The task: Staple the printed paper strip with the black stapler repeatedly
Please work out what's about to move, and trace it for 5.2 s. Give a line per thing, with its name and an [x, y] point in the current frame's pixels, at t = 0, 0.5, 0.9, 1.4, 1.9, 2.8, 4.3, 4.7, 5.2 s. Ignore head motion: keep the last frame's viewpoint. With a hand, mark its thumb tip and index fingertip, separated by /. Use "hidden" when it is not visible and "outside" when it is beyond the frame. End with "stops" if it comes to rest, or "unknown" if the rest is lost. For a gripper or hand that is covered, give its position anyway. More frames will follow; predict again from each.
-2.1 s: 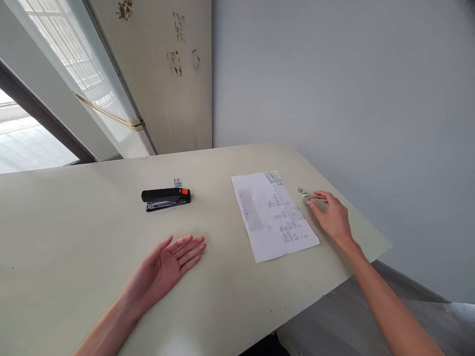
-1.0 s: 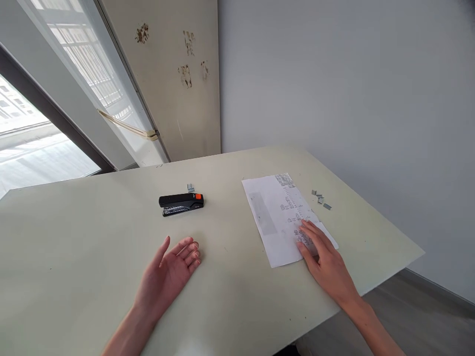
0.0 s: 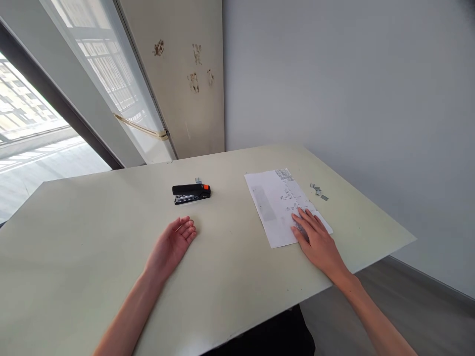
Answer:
printed white paper: [284, 206] [284, 205] [285, 208] [267, 242] [212, 288] [189, 268] stops
black stapler with orange button: [191, 192] [191, 192] [191, 192] [191, 192] [191, 192] [195, 190] [271, 240] [272, 241] [266, 241]
left hand: [184, 220]/[186, 219] [185, 220]/[188, 220] [189, 224]/[193, 222] [217, 241]/[217, 240] [206, 276]/[206, 254] [204, 193]/[200, 187] [252, 258]/[253, 245] [254, 251]/[254, 249] [233, 254]/[233, 250]
right hand: [294, 230]/[291, 215] [295, 231]/[293, 217] [298, 235]/[293, 220] [283, 276]/[275, 253] [272, 277]/[263, 260] [273, 246]/[267, 244] [293, 228]/[283, 224] [281, 236]/[277, 225] [272, 245]/[274, 234]

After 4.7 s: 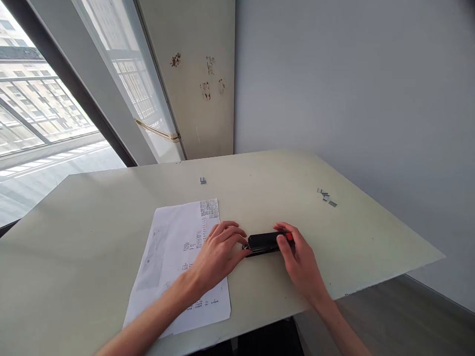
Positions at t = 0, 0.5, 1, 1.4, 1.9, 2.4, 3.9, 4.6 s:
small strip of staples: [203, 183] [203, 183] [203, 183] [203, 185] [193, 192] [195, 195] [238, 231] [237, 233]
left hand: [249, 250]/[249, 249] [227, 251]/[228, 248] [208, 183]/[204, 175] [203, 185]/[204, 188] [189, 194]/[195, 190] [196, 194]/[195, 195] [236, 230]/[237, 230] [231, 234]/[229, 232]
right hand: [278, 236]/[276, 226] [268, 246]/[272, 236] [275, 240]/[275, 228] [274, 240]/[275, 228] [273, 242]/[275, 231] [273, 242]/[275, 232] [274, 240]/[276, 229] [273, 238]/[275, 227]

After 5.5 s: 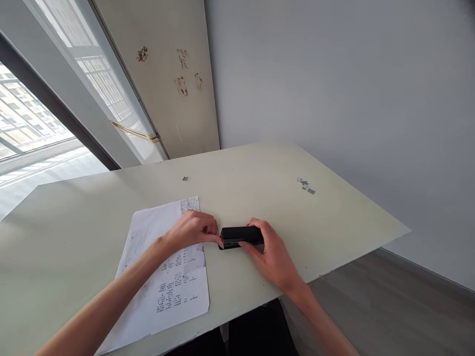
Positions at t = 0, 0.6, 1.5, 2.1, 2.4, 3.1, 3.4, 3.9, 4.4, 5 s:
printed white paper: [164, 265] [161, 276] [180, 301] [194, 303] stops
black stapler with orange button: [242, 236] [239, 240] [234, 244] [225, 243] [224, 244] [223, 242] [224, 243] [224, 244] [224, 244] [226, 239]
left hand: [224, 240]/[211, 237] [181, 205]/[172, 210] [203, 263]/[212, 250] [222, 287]/[230, 263] stops
right hand: [244, 241]/[247, 228] [241, 244]/[245, 230] [245, 226]/[245, 226] [219, 218]/[222, 223] stops

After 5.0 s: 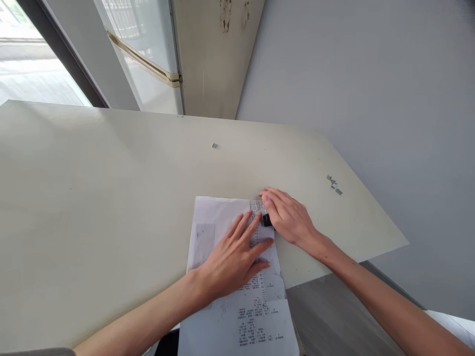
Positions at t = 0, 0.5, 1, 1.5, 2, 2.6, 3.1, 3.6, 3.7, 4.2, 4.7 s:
printed white paper: [235, 271] [235, 271] [235, 271] [235, 271] [235, 269] [227, 267] [161, 215] [279, 137] [288, 146] [303, 180] [301, 184]
black stapler with orange button: [281, 220] [287, 222] [286, 223] [286, 218] [284, 217] [283, 218] [259, 225] stops
left hand: [268, 263]/[274, 243] [268, 262]/[275, 241] [266, 265]/[274, 243] [212, 222]/[209, 199] [214, 216]/[207, 193] [205, 210]/[191, 191] [95, 145]/[107, 134] [251, 33]/[254, 31] [265, 58]/[266, 61] [215, 172]/[212, 176] [216, 174]/[213, 179]
right hand: [267, 198]/[256, 199] [261, 202]/[254, 192] [287, 205]/[271, 199] [311, 221]/[298, 211] [303, 228]/[297, 210] [302, 224]/[295, 212] [283, 230]/[276, 217] [309, 173]/[289, 163] [318, 168]/[295, 167] [326, 195]/[335, 181] [317, 200]/[306, 188]

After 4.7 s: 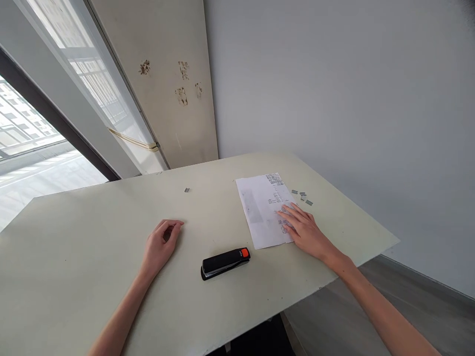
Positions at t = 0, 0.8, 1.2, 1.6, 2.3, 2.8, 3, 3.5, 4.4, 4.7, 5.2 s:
black stapler with orange button: [226, 263] [226, 263] [226, 263] [226, 264] [231, 265] [214, 279] [210, 287] [224, 267] stops
small strip of staples: [187, 190] [187, 190] [185, 194] [181, 212] [184, 218] stops
left hand: [180, 224]/[183, 227] [188, 196]/[182, 191] [191, 195]/[190, 195] [186, 220]/[183, 211] [133, 269]/[143, 268] [153, 249]/[172, 247] [157, 252]/[169, 247] [167, 280]/[177, 259] [180, 283]/[184, 260] [175, 288]/[182, 267] [190, 296]/[192, 269]
right hand: [283, 224]/[273, 212] [278, 243]/[273, 222] [281, 244]/[274, 225] [242, 247]/[234, 243] [231, 263]/[229, 254] [200, 279]/[202, 282] [192, 286]/[195, 298] [209, 281]/[216, 262] [213, 278]/[216, 263] stops

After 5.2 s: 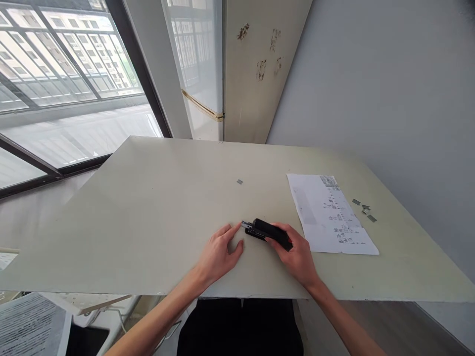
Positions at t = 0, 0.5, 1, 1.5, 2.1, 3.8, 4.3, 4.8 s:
black stapler with orange button: [269, 233] [271, 233] [284, 230] [275, 222] [270, 228] [291, 234] [274, 247] [283, 229]
left hand: [244, 242]/[246, 223] [245, 245]/[249, 224] [231, 238]/[231, 215] [213, 234]/[214, 216] [212, 234]/[214, 217] [245, 245]/[249, 238] [234, 256]/[239, 240] [203, 249]/[199, 261]
right hand: [269, 237]/[269, 226] [270, 237]/[270, 226] [281, 236]/[280, 222] [275, 225]/[272, 226] [273, 232]/[266, 228] [285, 234]/[289, 222] [271, 248]/[276, 238] [277, 234]/[284, 223]

